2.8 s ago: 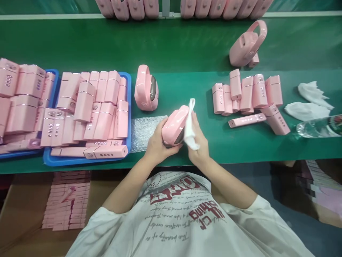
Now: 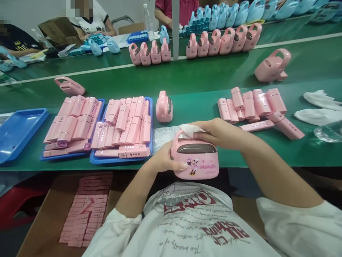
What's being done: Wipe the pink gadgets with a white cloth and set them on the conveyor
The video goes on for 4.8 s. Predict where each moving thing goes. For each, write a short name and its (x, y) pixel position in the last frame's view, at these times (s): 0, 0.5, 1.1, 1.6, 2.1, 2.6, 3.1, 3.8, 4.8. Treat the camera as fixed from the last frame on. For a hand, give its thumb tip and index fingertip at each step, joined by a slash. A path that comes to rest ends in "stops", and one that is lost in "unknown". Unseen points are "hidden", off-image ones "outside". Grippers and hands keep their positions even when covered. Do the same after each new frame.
white wiping cloth: (191, 131) (187, 136) (215, 130) (189, 147) (201, 139) (215, 129) (222, 123) (217, 106) (200, 110)
pink speaker with handle: (196, 156) (180, 140) (189, 137) (197, 129) (197, 136) (192, 129) (201, 96) (195, 71) (207, 76)
pink speaker with handle: (164, 107) (164, 107) (164, 107) (164, 107) (164, 107) (164, 107) (164, 107) (164, 107) (187, 124)
pink rectangular microphone: (224, 111) (224, 111) (224, 111) (224, 111) (224, 111) (224, 111) (224, 107) (212, 81) (222, 82)
left hand: (191, 169)/(197, 143) (188, 147)/(186, 128) (186, 152)/(179, 126) (188, 143)/(194, 146) (181, 135)/(197, 136) (181, 128)/(186, 121) (205, 102)/(192, 96) (200, 80)/(187, 72) (182, 121)/(178, 121)
right hand: (191, 135)/(184, 135) (198, 153)/(182, 141) (215, 142)/(211, 124) (181, 163)/(171, 155) unknown

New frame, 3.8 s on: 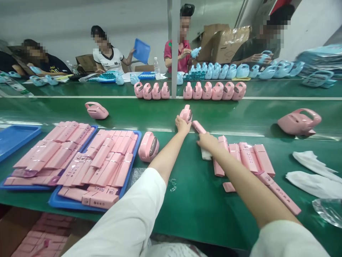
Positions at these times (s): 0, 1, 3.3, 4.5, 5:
white wiping cloth: (206, 152) (183, 159) (161, 179) (175, 173) (179, 185)
pink speaker with handle: (185, 116) (252, 122) stops
pink speaker with handle: (149, 147) (165, 175) (155, 186) (166, 211) (149, 192)
pink rectangular microphone: (199, 128) (254, 130) stops
left hand: (191, 123)/(179, 114) (159, 173)/(158, 169) (166, 200)/(163, 176) (171, 216)/(170, 217) (163, 204)/(164, 172)
right hand: (197, 143)/(200, 139) (185, 163)/(182, 152) (149, 194)/(147, 183) (181, 179)/(173, 179) (172, 208)/(172, 181)

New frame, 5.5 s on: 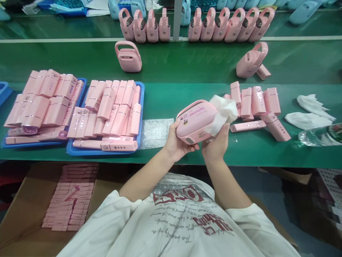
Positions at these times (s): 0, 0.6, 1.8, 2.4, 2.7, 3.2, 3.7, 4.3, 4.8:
white wiping cloth: (223, 113) (218, 130) (206, 117) (208, 85) (211, 91) (193, 106) (176, 109) (200, 104) (203, 107)
pink speaker with handle: (196, 121) (210, 115) (201, 42) (208, 57) stops
pink speaker with handle: (129, 58) (129, 58) (129, 58) (152, 59) (175, 86) (176, 120) (172, 120) (168, 120) (168, 120)
pink rectangular microphone: (228, 99) (228, 99) (217, 97) (220, 65) stops
left hand: (180, 118)/(199, 130) (180, 112)/(201, 120) (196, 74)/(185, 64) (150, 52)/(150, 48) (168, 74)/(174, 74) (178, 127)/(174, 108) unknown
right hand: (224, 122)/(211, 108) (212, 128)/(202, 136) (215, 117)/(207, 112) (210, 76)/(206, 81) (214, 80)/(209, 85) (195, 103)/(191, 102) (178, 120)/(169, 110) (208, 96)/(194, 98) (203, 96)/(196, 105)

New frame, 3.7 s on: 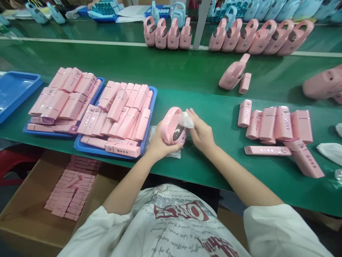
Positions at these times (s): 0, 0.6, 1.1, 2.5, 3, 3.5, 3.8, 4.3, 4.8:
white wiping cloth: (186, 120) (213, 117) (216, 122) (178, 125) (199, 117) (200, 125) (197, 128) (180, 125) (172, 136)
pink speaker with handle: (180, 130) (176, 129) (176, 129) (172, 124) (178, 131) (182, 139) (187, 145) (186, 146) hidden
right hand: (187, 133)/(178, 120) (224, 110)/(207, 110) (218, 111)/(209, 118) (182, 139)/(171, 127) (209, 118)/(194, 118) (193, 128)/(188, 129) (192, 130)/(187, 131) (177, 128)/(176, 130) (170, 156)/(159, 146)

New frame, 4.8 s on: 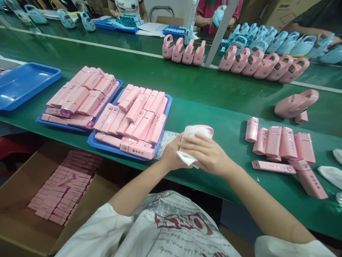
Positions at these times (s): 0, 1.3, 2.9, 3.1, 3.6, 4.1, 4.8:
white wiping cloth: (192, 141) (217, 130) (217, 137) (227, 137) (253, 122) (217, 80) (226, 81)
pink speaker with handle: hidden (198, 132) (207, 136) (218, 137) (232, 121) (209, 80) (220, 78)
right hand: (189, 160)/(179, 150) (222, 133)/(209, 132) (217, 132)/(200, 129) (220, 138)/(213, 134) (245, 120)/(246, 120) (213, 75)/(214, 79) (221, 76)/(226, 77)

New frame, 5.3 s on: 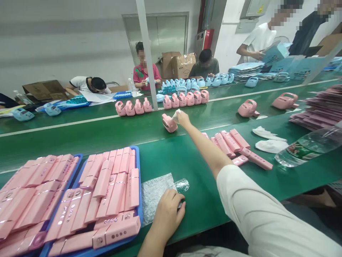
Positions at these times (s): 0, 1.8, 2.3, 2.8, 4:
white wiping cloth: (177, 116) (183, 132) (170, 172) (168, 171) (180, 193)
pink speaker with handle: (170, 124) (185, 127) stops
pink rectangular microphone: (103, 178) (132, 193) (173, 194) hidden hidden
left hand: (181, 202)/(184, 201) (148, 206)/(144, 193) (157, 183)/(178, 183) unknown
right hand: (174, 116)/(176, 116) (182, 127)/(184, 131) (175, 182)/(163, 175) (176, 183)/(166, 181) (189, 210)/(173, 200)

